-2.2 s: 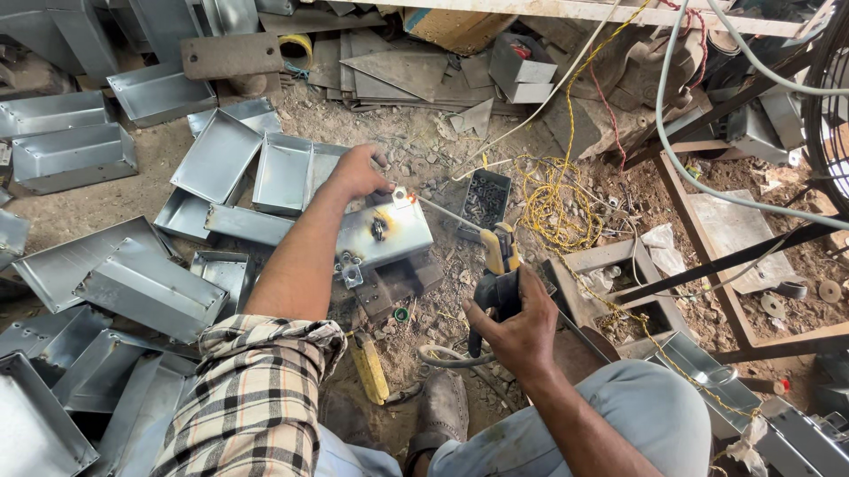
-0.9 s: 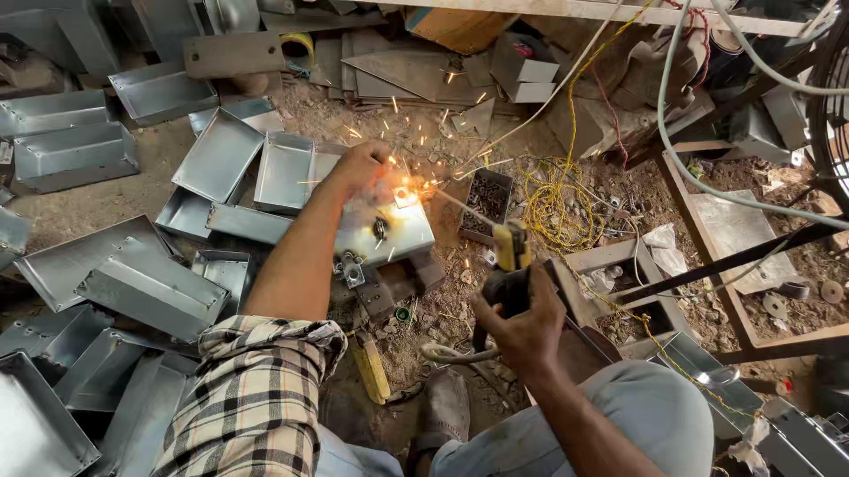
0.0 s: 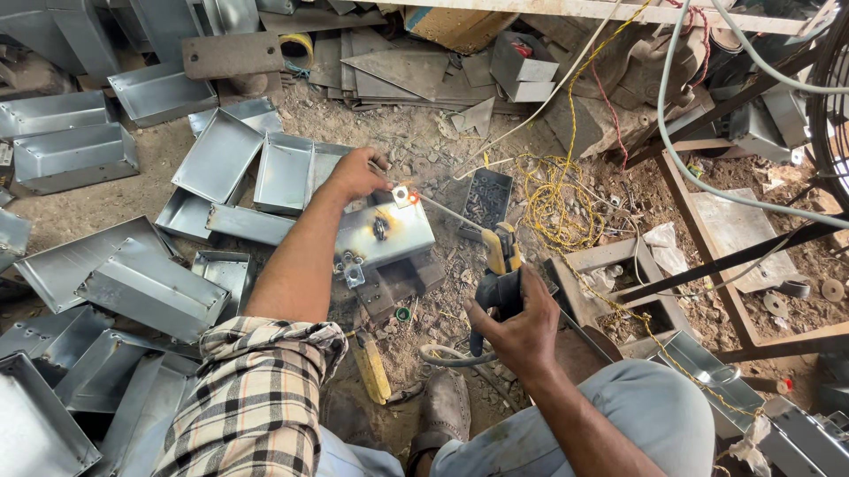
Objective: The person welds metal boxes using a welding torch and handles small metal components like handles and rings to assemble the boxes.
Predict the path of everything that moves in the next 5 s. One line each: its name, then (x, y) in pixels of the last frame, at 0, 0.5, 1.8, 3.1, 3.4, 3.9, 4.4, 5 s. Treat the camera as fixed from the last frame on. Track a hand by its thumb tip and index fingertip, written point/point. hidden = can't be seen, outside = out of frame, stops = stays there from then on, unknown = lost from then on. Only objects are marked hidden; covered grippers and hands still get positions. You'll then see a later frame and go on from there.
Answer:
yellow and black welding electrode holder: (500, 272) (502, 271) (477, 283) (462, 303) (461, 303) (463, 303) (484, 298) (484, 296)
left hand: (390, 189)/(386, 170) (390, 191)/(384, 172) (399, 238)/(384, 225) (471, 352)/(456, 331) (467, 353)/(453, 328) (468, 355)/(450, 329) (485, 360)/(470, 332) (482, 362)/(472, 333)
right hand: (468, 302)/(501, 282) (469, 301)/(501, 281) (453, 318)/(491, 268) (442, 334)/(467, 277) (437, 334)/(466, 277) (444, 336)/(469, 282) (458, 327)/(496, 276) (462, 329)/(494, 277)

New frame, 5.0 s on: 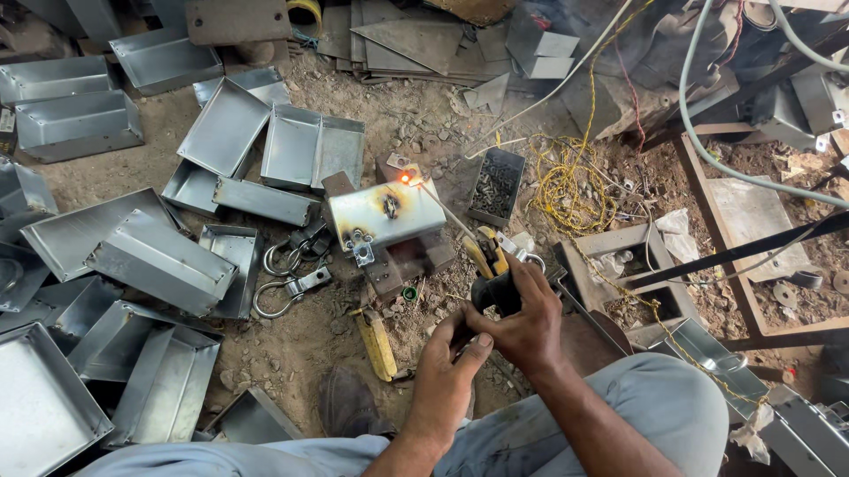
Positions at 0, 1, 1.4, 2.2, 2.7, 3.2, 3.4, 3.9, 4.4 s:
yellow and black welding electrode holder: (492, 273) (491, 276) (508, 266) (505, 259) (505, 259) (528, 256) (537, 254) (532, 283) (496, 304)
left hand: (488, 337)/(478, 309) (488, 339)/(475, 310) (500, 344)/(491, 306) (496, 344)/(478, 306) (494, 344)/(482, 306) (506, 342)/(488, 307) (506, 346)/(490, 307) (508, 354)/(504, 329) (533, 396)/(527, 364)
right hand: (469, 305)/(503, 255) (465, 305)/(500, 254) (477, 293)/(512, 261) (470, 286)/(499, 263) (470, 287)/(498, 264) (492, 275)/(522, 267) (504, 271)/(527, 259) (524, 271)/(529, 272) (503, 276)/(499, 285)

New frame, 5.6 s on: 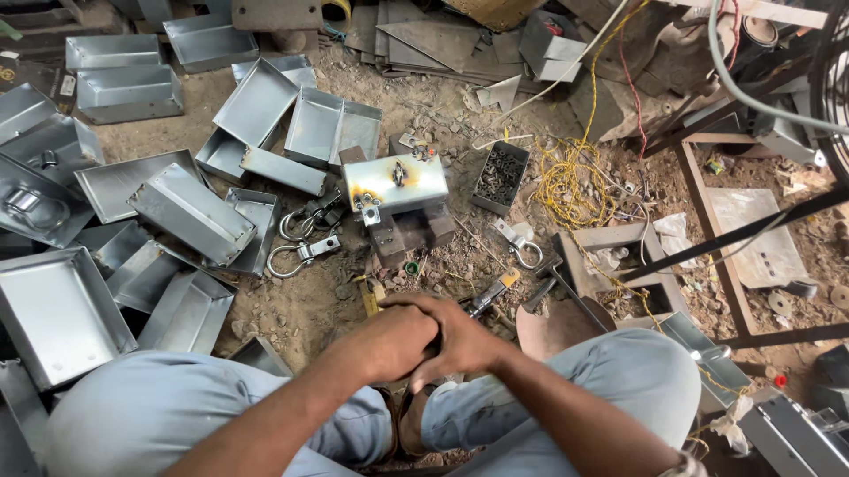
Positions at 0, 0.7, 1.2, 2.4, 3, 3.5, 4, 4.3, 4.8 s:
metal box with ring and weld marks: (395, 183) (395, 183) (395, 183) (407, 174) (423, 154) (417, 207) stops
left hand: (418, 356)/(417, 351) (422, 330)/(422, 329) (323, 189)/(327, 195) (357, 181)/(365, 181) (430, 148)/(418, 134) (422, 198)/(421, 196) (424, 206)/(421, 187) (412, 180)/(405, 164) (398, 170)/(394, 160)
right hand: (414, 397)/(383, 302) (409, 368)/(397, 272) (437, 273)/(440, 246) (430, 281)/(430, 257) (437, 298)/(435, 272) (435, 273)/(445, 221) (422, 265)/(430, 210) (419, 268)/(425, 220) (420, 269)/(427, 233)

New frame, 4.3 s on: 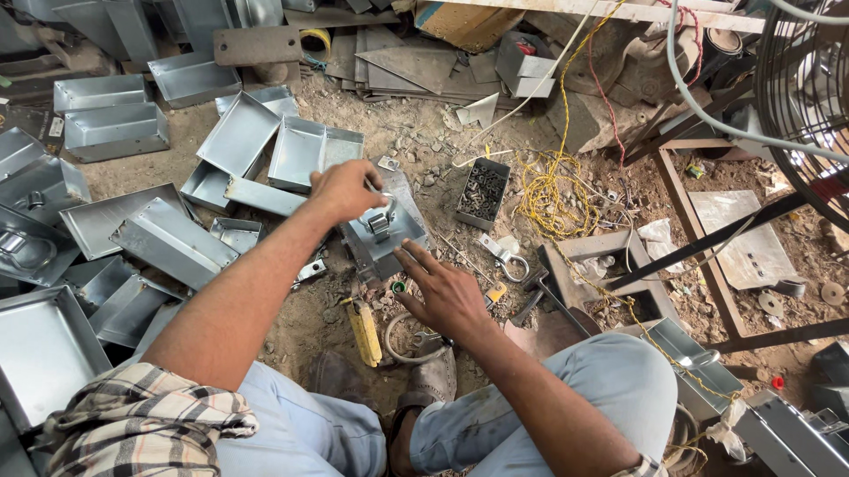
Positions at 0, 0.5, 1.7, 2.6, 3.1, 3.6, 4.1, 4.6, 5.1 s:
metal box with ring and weld marks: (385, 233) (385, 234) (444, 287) (715, 365) hidden hidden hidden hidden hidden
left hand: (387, 207)/(379, 191) (372, 199)/(367, 189) (292, 227)/(283, 213) (255, 305)/(254, 280) (274, 351)/(286, 303) (258, 350)/(265, 304) (327, 402)/(333, 358) (305, 403)/(315, 359) (305, 392)/(307, 352)
right hand: (398, 297)/(401, 247) (399, 298)/(405, 260) (441, 263)/(441, 258) (785, 362)/(806, 358) unknown

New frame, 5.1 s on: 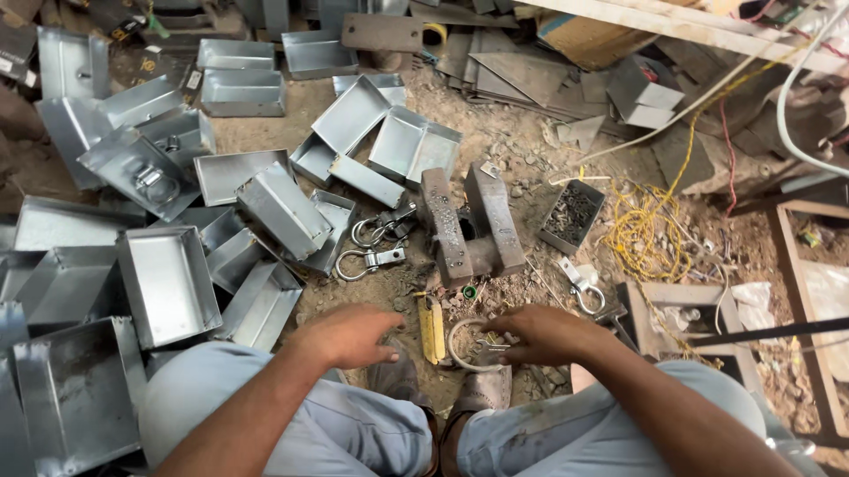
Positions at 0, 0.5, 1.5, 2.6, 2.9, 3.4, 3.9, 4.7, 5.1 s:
metal box with ring handle: (139, 174) (139, 174) (149, 172) (223, 150) (252, 141) (482, 246) (470, 261) (450, 274) (452, 267)
left hand: (396, 360)/(400, 325) (363, 327)/(367, 294) (146, 174)/(104, 129) unknown
right hand: (502, 363)/(481, 328) (503, 336)/(483, 298) (499, 329)/(487, 300) (494, 325)/(476, 292) (482, 291)/(476, 254) (540, 257)/(524, 230) (514, 279)/(517, 248) (507, 283)/(495, 256) (514, 281)/(498, 249)

